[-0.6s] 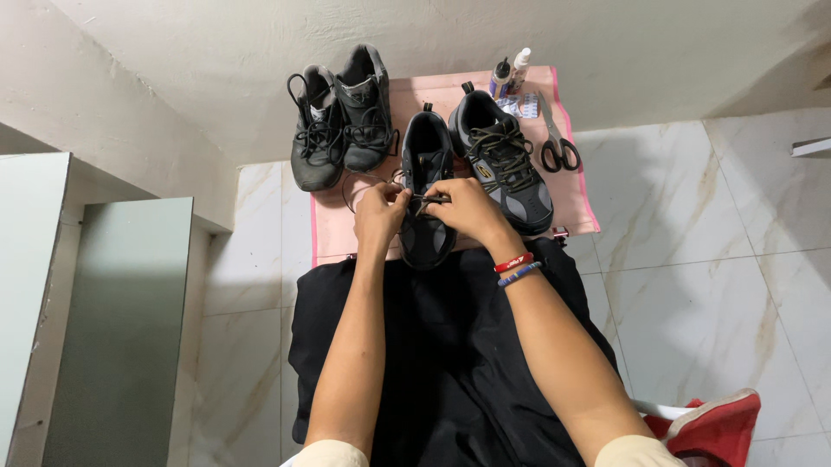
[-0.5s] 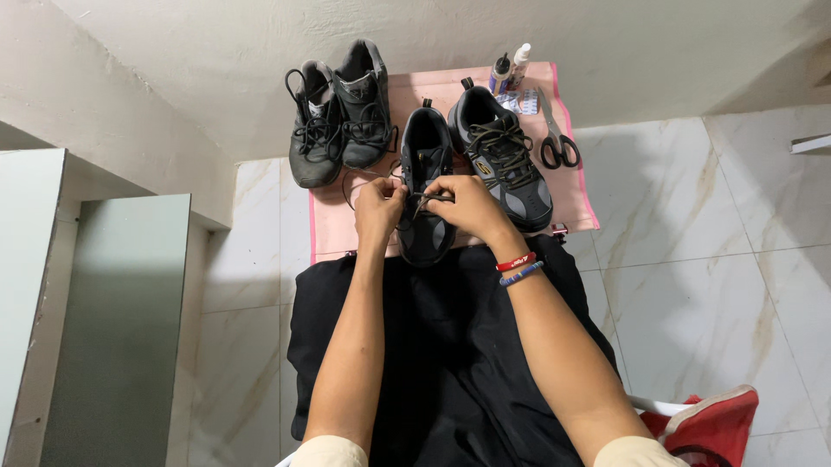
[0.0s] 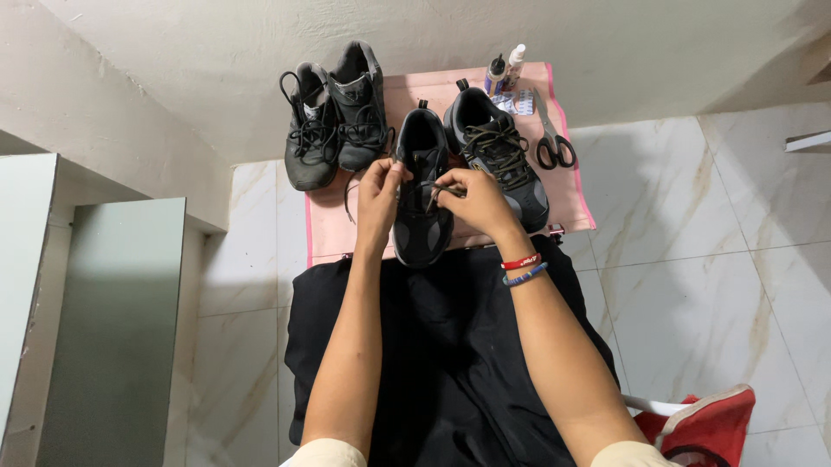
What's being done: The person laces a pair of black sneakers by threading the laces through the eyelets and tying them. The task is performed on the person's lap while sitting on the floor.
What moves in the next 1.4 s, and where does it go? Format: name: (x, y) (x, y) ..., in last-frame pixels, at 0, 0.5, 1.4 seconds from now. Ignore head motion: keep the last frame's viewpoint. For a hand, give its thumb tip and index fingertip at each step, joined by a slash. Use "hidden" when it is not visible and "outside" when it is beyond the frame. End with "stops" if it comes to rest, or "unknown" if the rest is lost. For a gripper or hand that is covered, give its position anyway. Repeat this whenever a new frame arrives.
left hand: (397, 164)/(404, 162) (346, 161)/(348, 139) (411, 192)/(397, 189)
right hand: (435, 196)/(431, 187) (503, 142)/(531, 133) (424, 188)/(419, 181)

